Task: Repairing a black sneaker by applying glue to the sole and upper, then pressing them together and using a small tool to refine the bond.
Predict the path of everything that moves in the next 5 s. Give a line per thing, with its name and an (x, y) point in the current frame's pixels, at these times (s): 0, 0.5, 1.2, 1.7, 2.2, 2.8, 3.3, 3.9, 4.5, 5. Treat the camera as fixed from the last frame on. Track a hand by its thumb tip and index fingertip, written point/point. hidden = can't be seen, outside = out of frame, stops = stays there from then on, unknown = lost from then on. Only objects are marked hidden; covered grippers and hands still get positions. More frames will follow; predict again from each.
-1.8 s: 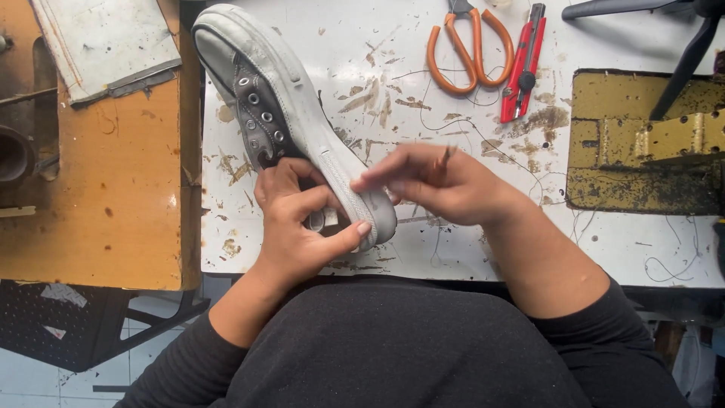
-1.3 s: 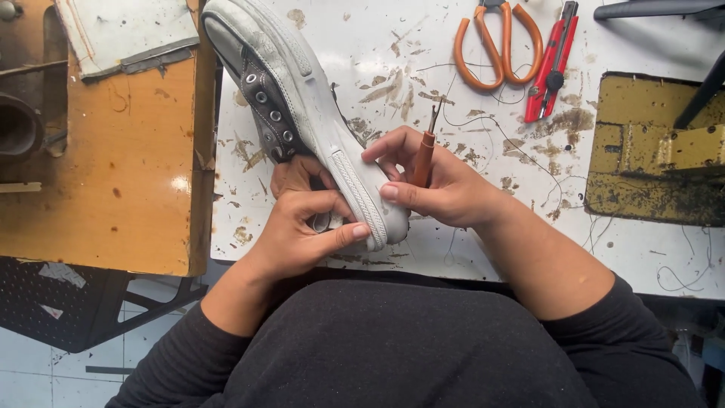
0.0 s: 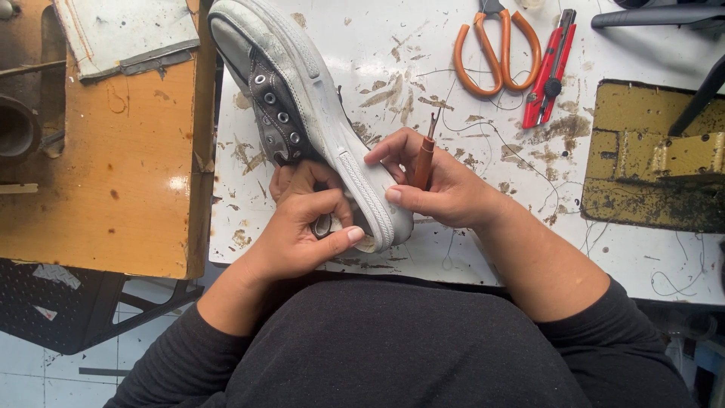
black sneaker with loose white sole: (308, 122) (340, 115) (341, 115) (341, 113) (340, 113) (340, 117) (345, 119) (353, 116) stops
seam ripper with orange-brown handle: (424, 161) (442, 145) (443, 140) (425, 136) (414, 128) (402, 143) (410, 139) (406, 150) (403, 160) (423, 142)
left hand: (362, 234)/(349, 230) (383, 185)/(371, 165) (376, 171)/(368, 168) (378, 167)/(368, 165) (376, 167)/(366, 165) (377, 168)/(370, 161) (380, 170)/(373, 161) (365, 171)/(365, 161) (372, 168)/(370, 161) (371, 167)/(372, 160)
right hand: (386, 191)/(367, 156) (408, 174)/(404, 138) (415, 172)/(401, 140) (427, 123)/(427, 133) (425, 106)/(415, 131) (399, 132)/(405, 143) (407, 139)/(411, 138) (416, 140)/(412, 153) (406, 158)/(415, 158) (392, 158)/(404, 166)

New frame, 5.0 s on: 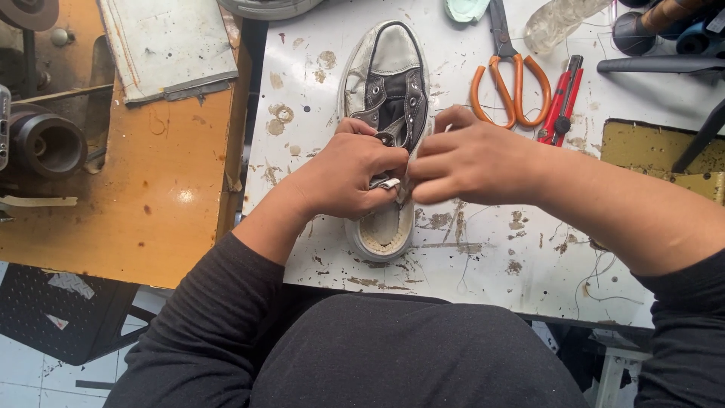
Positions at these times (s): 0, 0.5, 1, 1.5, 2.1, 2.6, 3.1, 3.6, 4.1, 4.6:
black sneaker with loose white sole: (384, 141) (386, 139) (377, 147) (380, 151) (379, 150) (381, 153) (377, 152) (380, 151) (373, 157) (381, 154)
seam ripper with orange-brown handle: (444, 168) (466, 151) (439, 199) (437, 187) (437, 186) (439, 190) (448, 181) (429, 142) (444, 150) (436, 135)
left hand: (394, 189)/(395, 183) (395, 187)/(392, 181) (384, 199)/(376, 188) (433, 163)/(374, 126) (420, 195)/(369, 133) (411, 196)/(378, 172) (359, 183)/(377, 145) (394, 164)/(378, 133) (370, 153)/(363, 146) (428, 124)/(376, 98)
right hand: (415, 182)/(426, 190) (430, 173)/(444, 163) (421, 207)/(434, 192) (416, 188)/(431, 182) (412, 192)/(438, 187) (420, 195)/(427, 187) (426, 191)/(433, 183) (400, 166)/(430, 161) (418, 170)/(444, 166) (405, 149)/(426, 147)

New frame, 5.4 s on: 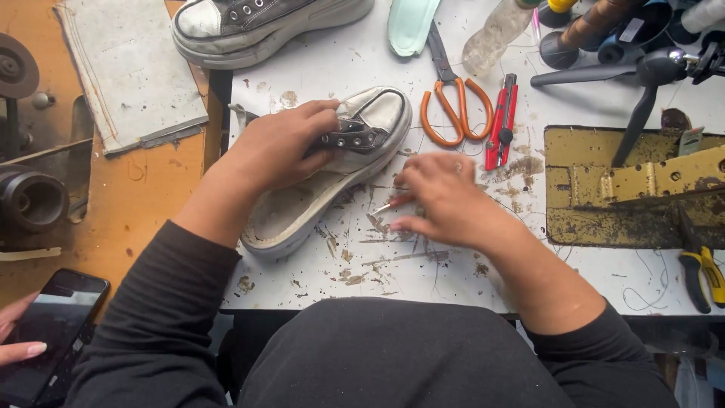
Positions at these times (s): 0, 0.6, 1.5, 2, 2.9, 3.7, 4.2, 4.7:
black sneaker with loose white sole: (328, 165) (339, 166) (359, 167) (359, 168) (358, 164) (353, 178) (350, 177) (354, 183)
seam ripper with orange-brown handle: (408, 199) (464, 153) stops
clear plastic bottle with green cap: (497, 36) (463, 67) (424, 174) (445, 147) (493, 33) stops
left hand: (335, 156)/(336, 136) (355, 139)/(340, 121) (371, 133)/(360, 119) (370, 133)/(360, 118) (377, 127)/(364, 130) (353, 138)/(335, 134) (342, 125)/(331, 124) (389, 133)/(366, 113)
right hand: (392, 220)/(405, 184) (451, 68)/(484, 28) (456, 160)/(421, 148) (468, 153)/(438, 124) (430, 109)/(445, 120) (394, 187)/(410, 204) (394, 184)/(412, 201) (401, 155)/(399, 181)

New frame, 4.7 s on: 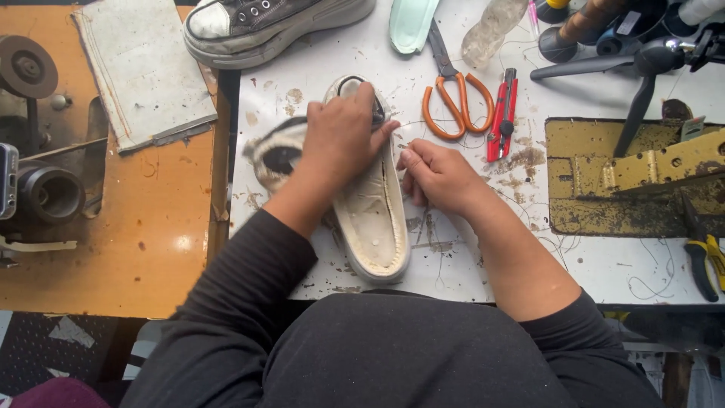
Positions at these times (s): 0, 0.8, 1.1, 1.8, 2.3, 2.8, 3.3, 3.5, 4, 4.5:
black sneaker with loose white sole: (360, 179) (342, 176) (342, 173) (338, 178) (339, 177) (343, 183) (345, 185) (341, 192) stops
left hand: (395, 130)/(371, 110) (398, 129)/(374, 131) (386, 109)/(359, 112) (393, 144)/(393, 135) (402, 149)/(385, 133) (380, 119)/(371, 125) (401, 133)/(381, 114) (409, 146)/(379, 114) (365, 119)/(364, 120) (363, 129)/(366, 130)
right hand: (406, 150)/(404, 176) (382, 163)/(411, 107) (389, 163)/(406, 101) (387, 159)/(412, 93) (401, 160)/(409, 106) (402, 165)/(397, 106) (405, 154)/(401, 111) (406, 147)/(399, 118) (405, 151)/(387, 119) (405, 155)/(384, 125)

